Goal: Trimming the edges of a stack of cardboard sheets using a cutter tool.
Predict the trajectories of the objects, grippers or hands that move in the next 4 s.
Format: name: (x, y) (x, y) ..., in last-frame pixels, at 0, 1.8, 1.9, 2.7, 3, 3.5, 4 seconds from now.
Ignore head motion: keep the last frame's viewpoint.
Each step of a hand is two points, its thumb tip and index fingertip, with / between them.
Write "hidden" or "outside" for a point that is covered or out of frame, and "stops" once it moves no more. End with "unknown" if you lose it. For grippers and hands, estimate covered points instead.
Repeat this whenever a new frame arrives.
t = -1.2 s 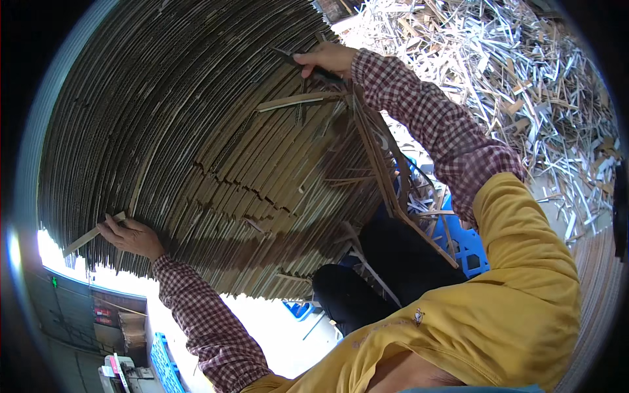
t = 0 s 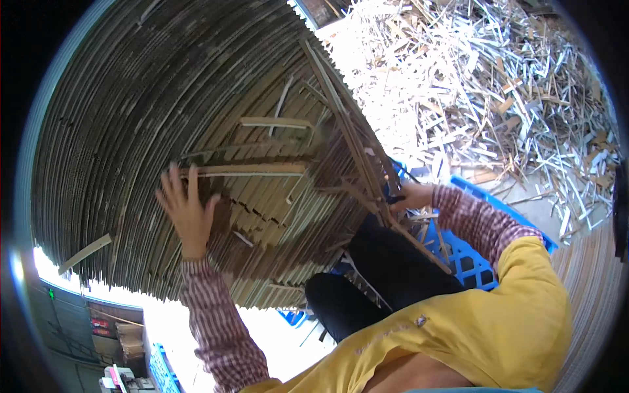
dark-handled cutter pliers: (391, 196) (295, 79) (315, 189) (301, 75) (315, 136) (351, 85) (296, 72)
brown cardboard strip: (241, 170) (362, 265) (354, 272) hidden hidden hidden hidden
brown cardboard strip: hidden hidden hidden (239, 202) (328, 259) hidden hidden
thin pale cardboard strip: hidden hidden hidden hidden hidden (254, 139) (308, 216)
left hand: (204, 192)/(183, 170) (334, 275)/(326, 266) (323, 271)/(310, 261) (250, 209)/(245, 207) (308, 258)/(288, 230) (239, 157)/(231, 156) (294, 226)/(288, 217)
right hand: (386, 205)/(380, 188) (297, 99)/(305, 107) (320, 181)/(319, 170) (286, 69)/(303, 86) (312, 142)/(325, 148) (350, 82)/(353, 99) (282, 63)/(297, 80)

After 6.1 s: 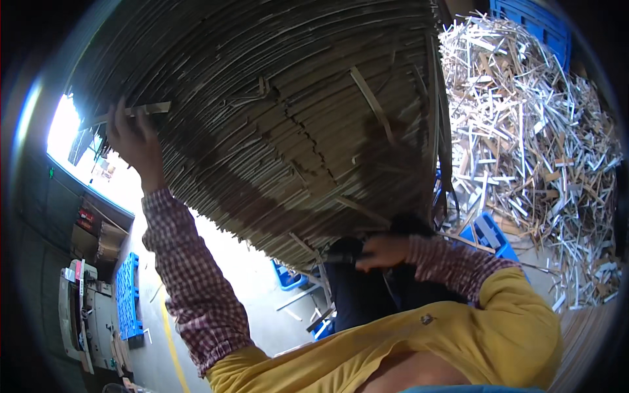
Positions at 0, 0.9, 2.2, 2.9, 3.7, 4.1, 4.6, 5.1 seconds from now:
dark-handled cutter pliers: (349, 258) (352, 226) (339, 223) (377, 232) (348, 189) (383, 223) (314, 104) (342, 251)
left hand: (139, 108)/(123, 99) (131, 57)/(113, 51) (131, 60)/(113, 52) (212, 82)/(191, 55) (269, 212)/(268, 194) (295, 107)/(297, 120) (319, 263)/(319, 256) (310, 273)/(310, 269)
right hand: (353, 255)/(350, 246) (361, 231)/(364, 234) (321, 180)/(326, 176) (376, 247)/(377, 243) (343, 203)/(344, 200) (391, 227)/(386, 231) (301, 98)/(308, 115) (348, 245)/(345, 241)

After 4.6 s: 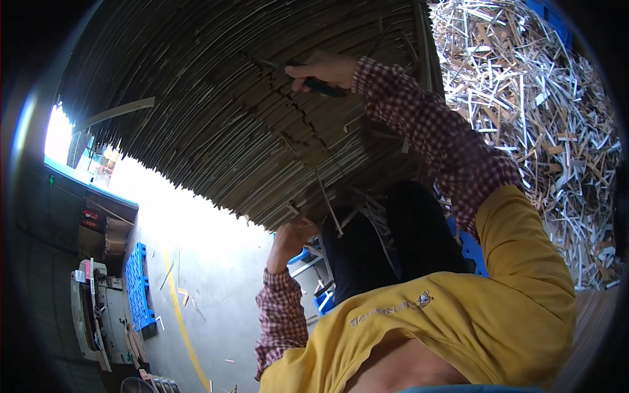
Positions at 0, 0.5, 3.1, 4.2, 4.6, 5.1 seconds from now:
dark-handled cutter pliers: (300, 77) (336, 221) (271, 79) (327, 242) (266, 46) (437, 152)
left hand: (316, 234)/(316, 228) (310, 245)/(310, 242) outside (125, 69)/(115, 62) (130, 64)/(119, 56) (130, 66)/(121, 59)
right hand: (285, 72)/(296, 88) (341, 214)/(339, 211) (280, 108)/(290, 112) (315, 214)/(315, 202) (254, 47)/(269, 61) (436, 163)/(439, 166)

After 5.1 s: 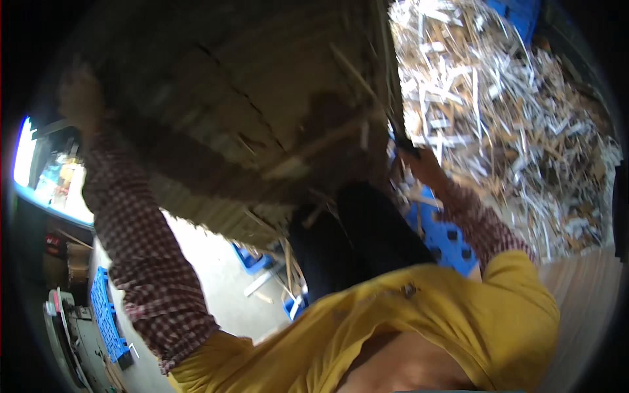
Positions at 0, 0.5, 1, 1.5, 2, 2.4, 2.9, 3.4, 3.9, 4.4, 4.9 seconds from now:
dark-handled cutter pliers: (403, 142) (417, 219) (249, 48) (237, 49) (222, 51) (231, 61) (314, 217) (228, 51) (328, 139) (262, 28) (234, 38)
right hand: (402, 153)/(405, 156) (409, 225)/(415, 228) (238, 54)/(251, 68) (223, 47)/(239, 61) (219, 57)/(231, 75) (228, 80)/(240, 91) (318, 222)/(314, 218) (217, 48)/(226, 65) (325, 153)/(322, 140) (261, 32)/(271, 52) (232, 58)/(243, 68)

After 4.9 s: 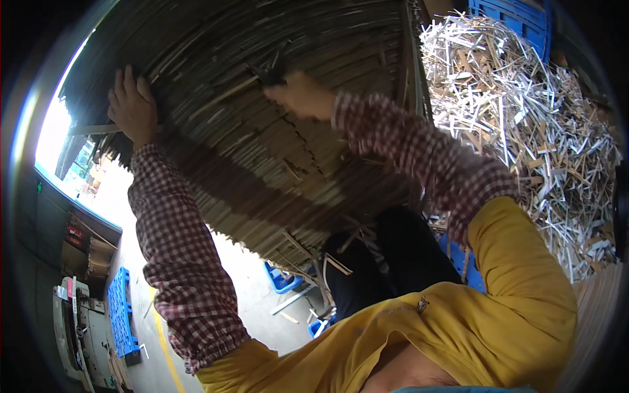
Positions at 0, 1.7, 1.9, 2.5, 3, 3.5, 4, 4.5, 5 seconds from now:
dark-handled cutter pliers: (272, 75) (258, 79) (292, 192) (278, 61) (252, 73) (266, 74) (340, 249) (257, 61) (415, 157)
left hand: (142, 76)/(130, 65) (140, 80)/(128, 68) (144, 83)/(131, 71) (143, 81)/(130, 69) (140, 84)/(127, 71) (138, 87)/(124, 75) stops
right hand: (270, 95)/(280, 104) (249, 84)/(257, 97) (293, 205)/(292, 187) (269, 63)/(282, 78) (246, 78)/(257, 94) (264, 72)/(272, 88) (340, 260)/(336, 254) (248, 58)/(261, 75) (406, 175)/(407, 175)

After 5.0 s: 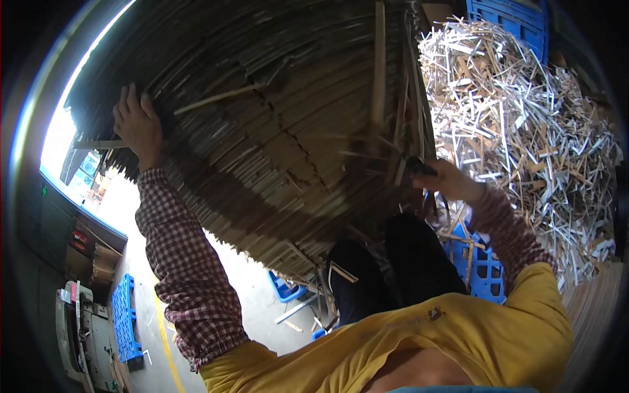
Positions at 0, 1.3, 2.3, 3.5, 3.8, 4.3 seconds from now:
dark-handled cutter pliers: (415, 165) (335, 270) (402, 219) (407, 188) (393, 127) (434, 112)
left hand: (143, 96)/(130, 85) (147, 95)/(133, 83) (226, 381)/(234, 346) outside/(388, 371) outside/(427, 391) (379, 97)/(375, 98)
right hand: (406, 183)/(407, 183) (335, 271)/(339, 266) (401, 234)/(403, 230) (410, 196)/(401, 197) (398, 138)/(392, 144) (435, 108)/(425, 118)

